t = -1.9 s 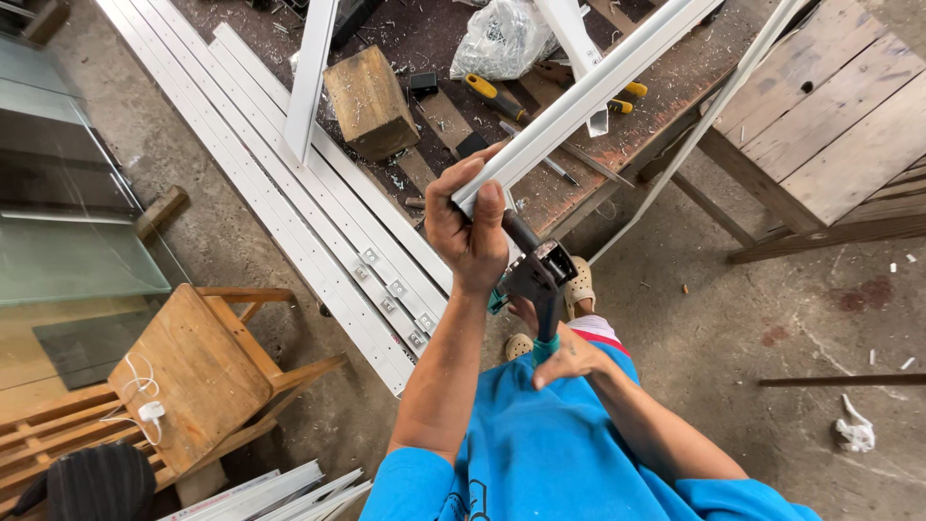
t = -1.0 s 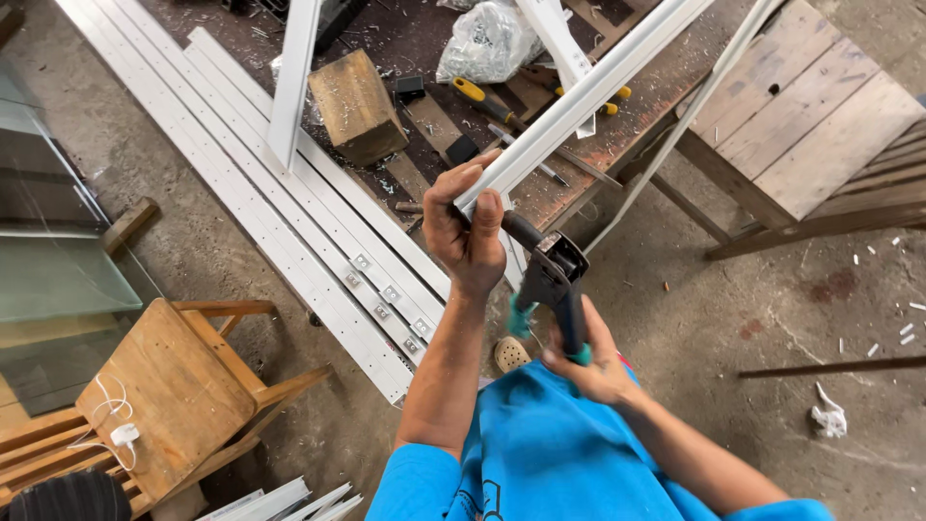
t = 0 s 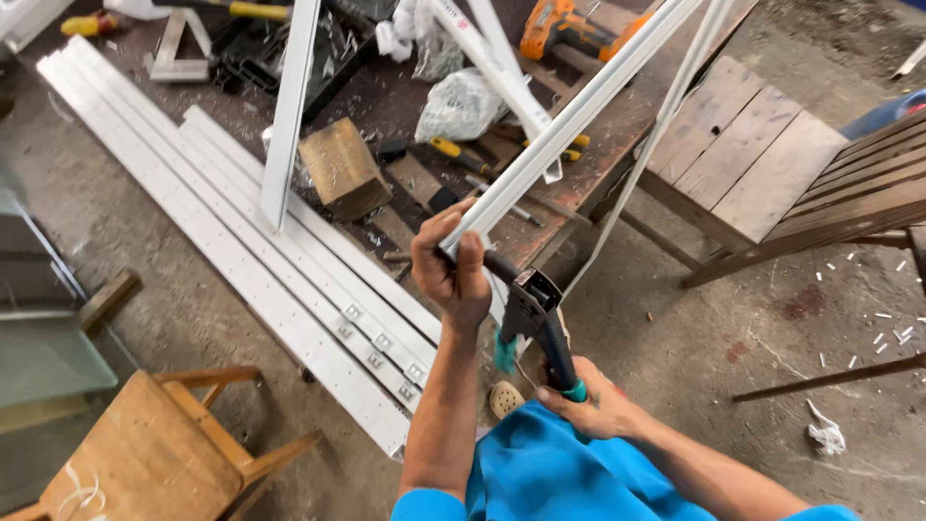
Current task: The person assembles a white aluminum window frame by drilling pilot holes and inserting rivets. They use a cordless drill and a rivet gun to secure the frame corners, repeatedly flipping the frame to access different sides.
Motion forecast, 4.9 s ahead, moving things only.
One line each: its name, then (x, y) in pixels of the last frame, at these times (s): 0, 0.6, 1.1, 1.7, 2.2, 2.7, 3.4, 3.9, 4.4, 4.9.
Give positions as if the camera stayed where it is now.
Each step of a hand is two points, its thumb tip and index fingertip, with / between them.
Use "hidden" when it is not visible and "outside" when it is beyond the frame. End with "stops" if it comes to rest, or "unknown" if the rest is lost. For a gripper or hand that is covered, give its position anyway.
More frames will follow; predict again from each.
white aluminum window frame: (579, 113) (584, 113) (574, 123) (575, 118) (573, 123) (573, 116) (564, 138) (588, 108) (582, 116) (542, 108)
black rivet gun with teal handles: (531, 318) (526, 325) (535, 321) (524, 325) (523, 326) (522, 323) (626, 335) (754, 154) (665, 86) (665, 86)
orange cordless drill: (572, 29) (572, 29) (572, 29) (572, 29) (572, 29) (572, 29) (572, 29) (572, 29) (572, 29) (500, 67)
left hand: (470, 240)/(459, 225) (473, 239)/(461, 224) (473, 236)/(462, 223) (469, 239)/(456, 228) (468, 246)/(456, 230) (468, 241)/(455, 224) (462, 251)/(450, 231) (449, 268)/(427, 242) (439, 275)/(429, 259) (452, 260)/(436, 242)
right hand: (536, 396)/(550, 386) (501, 375)/(496, 332) (557, 401)/(556, 365) (510, 399)/(490, 353) (512, 395)/(500, 370) (529, 403)/(491, 343) (605, 376)/(605, 355) (725, 225)/(735, 224) (716, 19)/(708, 28) (516, 94)/(505, 45)

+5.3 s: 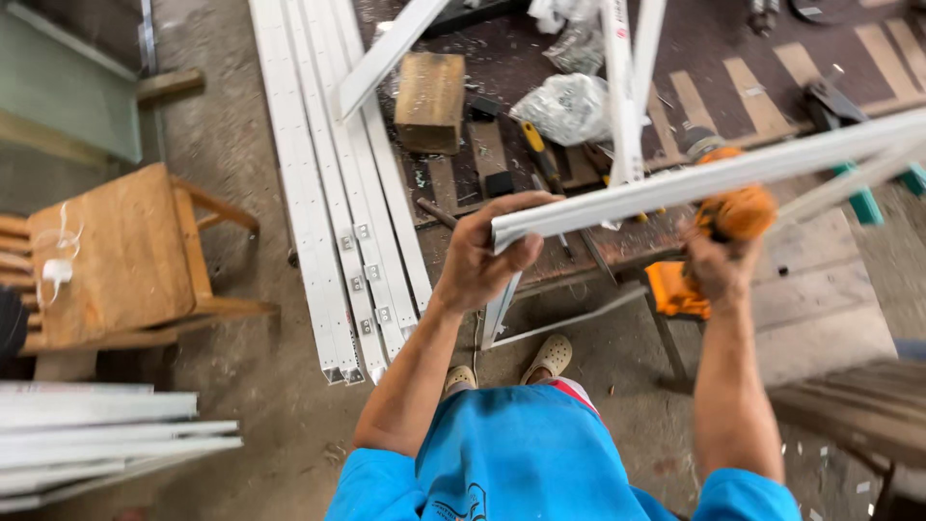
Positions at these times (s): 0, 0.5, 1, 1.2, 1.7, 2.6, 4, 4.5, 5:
white aluminum window frame: (716, 177) (717, 214) (701, 217) (695, 216) (687, 212) (685, 220) (672, 194) (791, 159) (710, 204)
orange cordless drill: (723, 224) (639, 503) (603, 484) (604, 478) (588, 470) (604, 474) (659, 419) (734, 105) (760, 105)
left hand: (540, 235)/(551, 203) (529, 238)/(553, 209) (516, 242)/(541, 215) (516, 241)/(539, 213) (519, 238)/(540, 212) (518, 242)/(538, 215) (503, 237)/(521, 207) (548, 238)/(523, 195) (565, 201)/(561, 197)
right hand: (685, 222)/(713, 198) (579, 472)/(615, 448) (565, 440)/(615, 443) (568, 442)/(615, 443) (556, 441)/(608, 440) (555, 433)/(582, 430) (615, 420)/(660, 403) (708, 137)/(750, 99) (657, 249)/(659, 219)

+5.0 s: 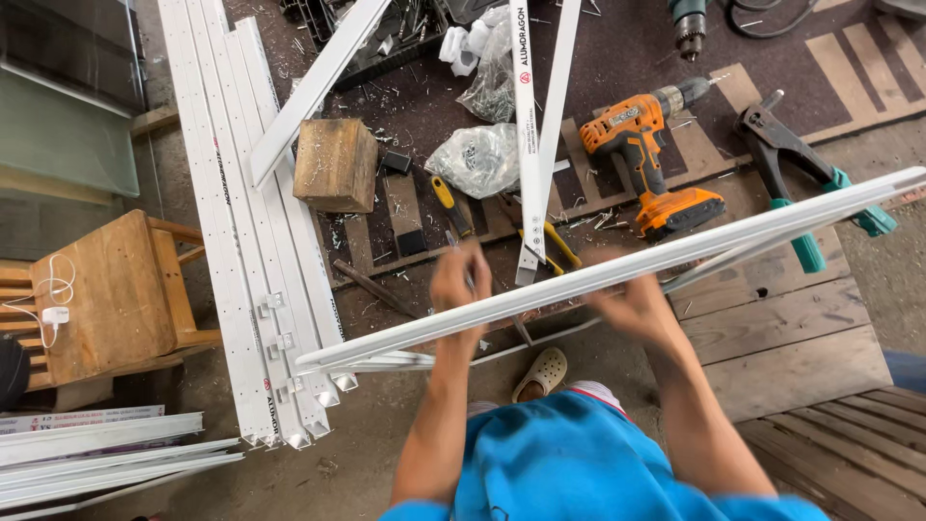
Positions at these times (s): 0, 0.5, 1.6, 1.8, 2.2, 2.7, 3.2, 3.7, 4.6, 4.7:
white aluminum window frame: (615, 272) (615, 272) (615, 272) (615, 272) (615, 272) (615, 272) (590, 286) (568, 286) (577, 309) (572, 308)
black rivet gun with teal handles: (796, 171) (771, 136) outside outside outside outside (404, 502) (405, 475) (432, 427) (432, 430)
small silver rivet: hidden hidden (542, 380) (499, 418) (462, 452) (436, 398) (438, 346) hidden hidden hidden
left hand: (480, 258)/(477, 253) (442, 173)/(429, 161) (530, 358)/(537, 347) (484, 400)/(492, 387) (455, 451)/(465, 420) (432, 473)/(424, 414) (395, 368)/(417, 328) (390, 351)/(417, 328) (375, 368)/(398, 336) (372, 368)/(394, 338)
right hand: (587, 296)/(589, 263) (729, 155)/(783, 111) (567, 485)/(594, 462) (518, 509)/(544, 479) outside/(515, 484) (452, 514)/(486, 442) (442, 443)/(471, 413) (445, 421)/(473, 401) (414, 450)/(427, 384) (409, 434)/(425, 393)

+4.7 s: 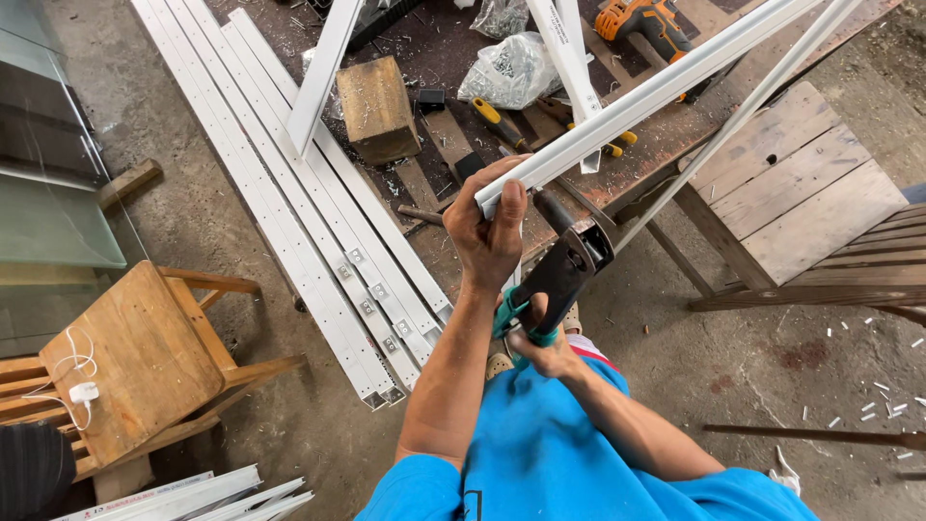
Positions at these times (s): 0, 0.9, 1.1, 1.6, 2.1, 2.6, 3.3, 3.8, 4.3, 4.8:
white aluminum window frame: (654, 93) (648, 89) (657, 85) (674, 77) (687, 76) (696, 70) (692, 71) (691, 71) (694, 71) (678, 77)
black rivet gun with teal handles: (557, 278) (551, 271) (561, 267) (570, 264) (565, 266) (546, 263) (560, 271) (574, 274) (551, 264) (546, 258)
left hand: (514, 182)/(517, 162) (511, 180)/(516, 158) (512, 175)/(519, 153) (516, 171)/(521, 155) (521, 178)/(528, 158) (519, 244)/(463, 190) (563, 270)/(492, 192) (556, 266)/(486, 192) (553, 273)/(488, 192) (553, 267)/(482, 186)
right hand: (511, 339)/(506, 304) (549, 358)/(506, 294) (509, 320)/(509, 288) (554, 347)/(558, 332) (513, 324)/(514, 284) (511, 318)/(516, 290) (529, 346)/(517, 285) (561, 369)/(557, 295) (511, 318)/(513, 287) (508, 306)/(513, 290)

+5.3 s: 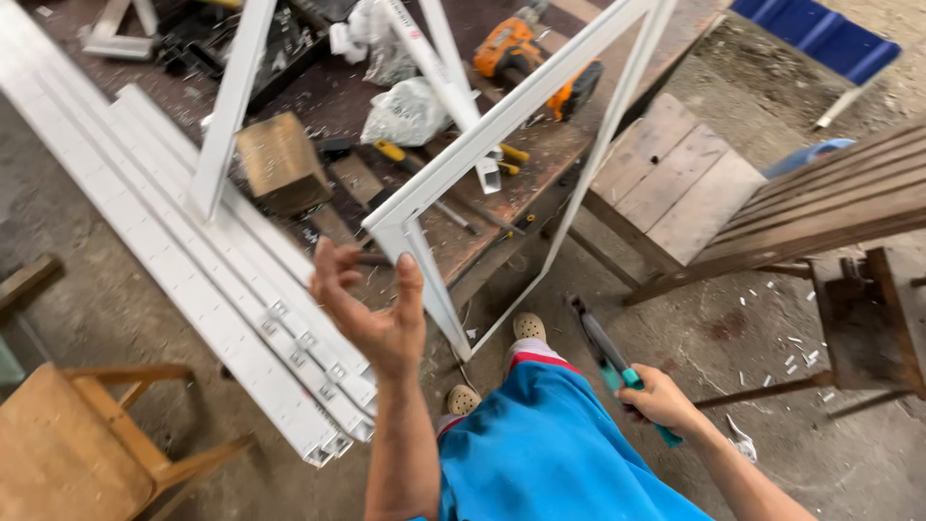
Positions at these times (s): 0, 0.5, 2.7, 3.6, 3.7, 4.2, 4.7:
white aluminum window frame: (514, 110) (525, 98) outside (521, 368) (509, 353) (432, 225) (376, 240)
black rivet gun with teal handles: (611, 362) (631, 123) hidden (575, 79) stops
left hand: (407, 257)/(321, 239) (397, 247)/(365, 229) outside (431, 401)/(405, 412) (432, 389)/(403, 398) (419, 363)/(389, 381) (419, 390)/(383, 416)
right hand: (616, 392)/(622, 394) (625, 161)/(641, 151) (509, 299)/(455, 223) (565, 178)/(573, 161) (554, 180)/(561, 164) (525, 214)/(530, 193) (552, 184)/(553, 160)

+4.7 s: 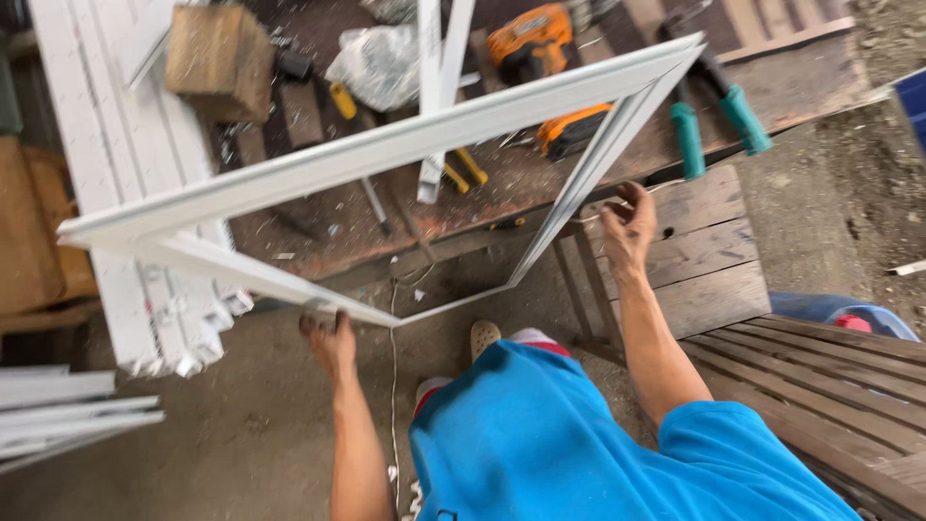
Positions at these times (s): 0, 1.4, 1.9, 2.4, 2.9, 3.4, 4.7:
white aluminum window frame: (398, 142) (393, 137) (422, 142) (433, 145) (432, 144) (429, 142) (419, 135)
orange cordless drill: (547, 61) (799, 267) (735, 224) (710, 184) (698, 184) (693, 192) (719, 276)
left hand: (345, 305)/(304, 304) (644, 118)/(677, 33) (674, 109)/(713, 79) (684, 107)/(706, 90) (680, 106)/(701, 93) (681, 104)/(697, 95) (726, 57)/(699, 88)
right hand: (603, 206)/(628, 179) (698, 274)/(711, 248) (655, 244)/(682, 218) (640, 215)/(670, 184) (645, 215)/(670, 185) (643, 221)/(660, 191) (644, 293)/(676, 276)

